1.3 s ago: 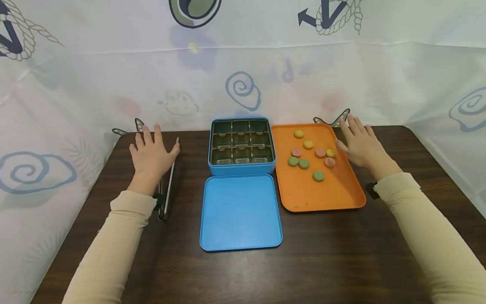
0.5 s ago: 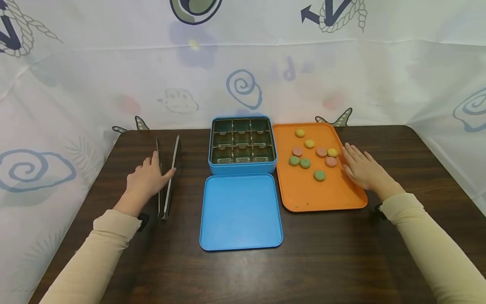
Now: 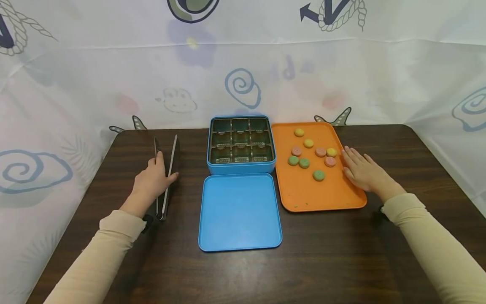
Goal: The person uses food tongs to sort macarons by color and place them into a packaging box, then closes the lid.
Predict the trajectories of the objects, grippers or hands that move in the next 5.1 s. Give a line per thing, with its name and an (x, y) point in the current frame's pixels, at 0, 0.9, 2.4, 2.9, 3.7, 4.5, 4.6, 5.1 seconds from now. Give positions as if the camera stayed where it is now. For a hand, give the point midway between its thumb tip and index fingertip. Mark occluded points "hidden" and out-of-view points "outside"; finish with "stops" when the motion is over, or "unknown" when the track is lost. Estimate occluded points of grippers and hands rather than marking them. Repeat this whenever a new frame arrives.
metal food tongs: (165, 177) (165, 161) (277, 173) (289, 177) (297, 181) (298, 183) (297, 180) (283, 160)
green macaron: (319, 176) (319, 176) (319, 176) (319, 176) (319, 175) (322, 173) (321, 171) (309, 147)
left hand: (162, 163) (161, 148) (275, 173) (290, 177) (299, 182) (298, 181) (297, 179) (284, 159)

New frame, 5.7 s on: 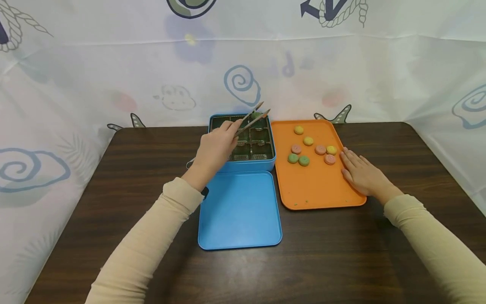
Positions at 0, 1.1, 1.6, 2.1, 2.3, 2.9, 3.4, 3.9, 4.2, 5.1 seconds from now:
metal food tongs: (235, 133) (200, 136) (201, 136) (212, 135) (225, 138) (266, 149) (287, 166) (288, 170) stops
green macaron: (256, 117) (218, 120) (221, 130) stops
left hand: (235, 130) (198, 133) (200, 132) (214, 130) (226, 131) (269, 146) (289, 163) stops

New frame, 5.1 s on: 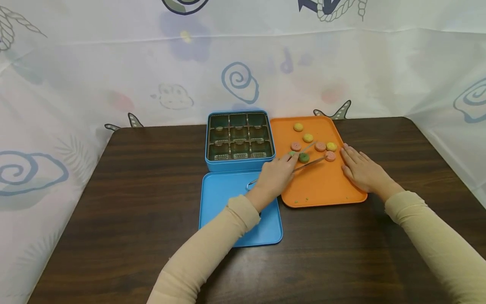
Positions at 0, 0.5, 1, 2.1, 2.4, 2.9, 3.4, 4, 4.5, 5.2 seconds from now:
metal food tongs: (291, 167) (295, 169) (295, 169) (257, 139) (237, 129) (222, 130) (221, 131) (224, 130) (248, 137) (275, 164)
green macaron: (304, 157) (310, 161) (312, 159) (278, 123) (255, 114) (238, 115) (238, 128) stops
left hand: (292, 163) (293, 167) (294, 168) (259, 137) (238, 128) (222, 128) (219, 129) (224, 127) (251, 133) (278, 159)

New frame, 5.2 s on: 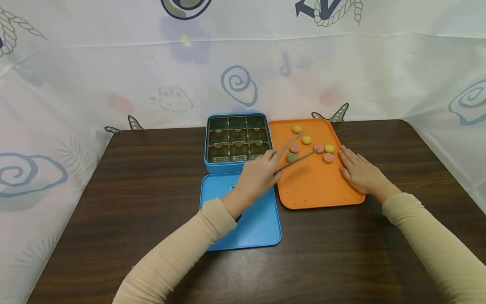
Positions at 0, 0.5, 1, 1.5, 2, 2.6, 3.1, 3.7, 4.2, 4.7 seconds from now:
metal food tongs: (274, 165) (278, 170) (275, 171) (275, 171) (277, 172) (279, 175) (277, 163) (256, 139) (243, 131) (243, 131)
green macaron: (291, 158) (291, 158) (291, 158) (291, 158) (292, 158) (299, 160) (298, 149) (276, 121) (258, 114) (256, 118)
left hand: (276, 161) (279, 168) (276, 169) (275, 167) (277, 169) (281, 172) (279, 163) (257, 136) (243, 128) (242, 128)

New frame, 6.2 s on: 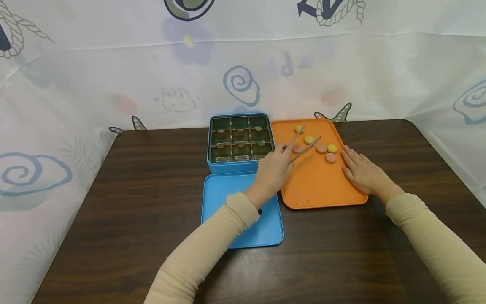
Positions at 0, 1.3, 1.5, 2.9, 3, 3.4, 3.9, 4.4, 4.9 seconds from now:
metal food tongs: (286, 157) (287, 161) (287, 161) (289, 158) (288, 158) (278, 153) (248, 153) (205, 154) (196, 159)
pink macaron: (297, 149) (297, 149) (297, 149) (303, 146) (303, 144) (296, 137) (270, 132) (227, 134) (217, 137)
left hand: (289, 154) (286, 158) (286, 158) (289, 159) (288, 157) (278, 152) (249, 147) (208, 151) (197, 154)

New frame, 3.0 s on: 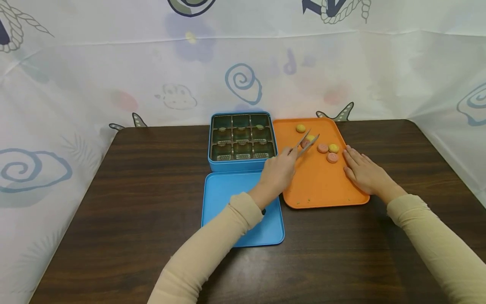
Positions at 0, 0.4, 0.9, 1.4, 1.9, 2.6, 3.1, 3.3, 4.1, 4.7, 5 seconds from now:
metal food tongs: (290, 157) (280, 152) (249, 152) (206, 152) (197, 157) (203, 152) (233, 152) (244, 152) (290, 158) (300, 159) (304, 160)
pink macaron: (305, 144) (298, 137) (272, 131) (228, 132) (219, 135) (220, 139) (222, 142) stops
left hand: (290, 157) (280, 152) (251, 146) (210, 149) (199, 152) (204, 148) (235, 148) (247, 147) (290, 155) (299, 156) (304, 157)

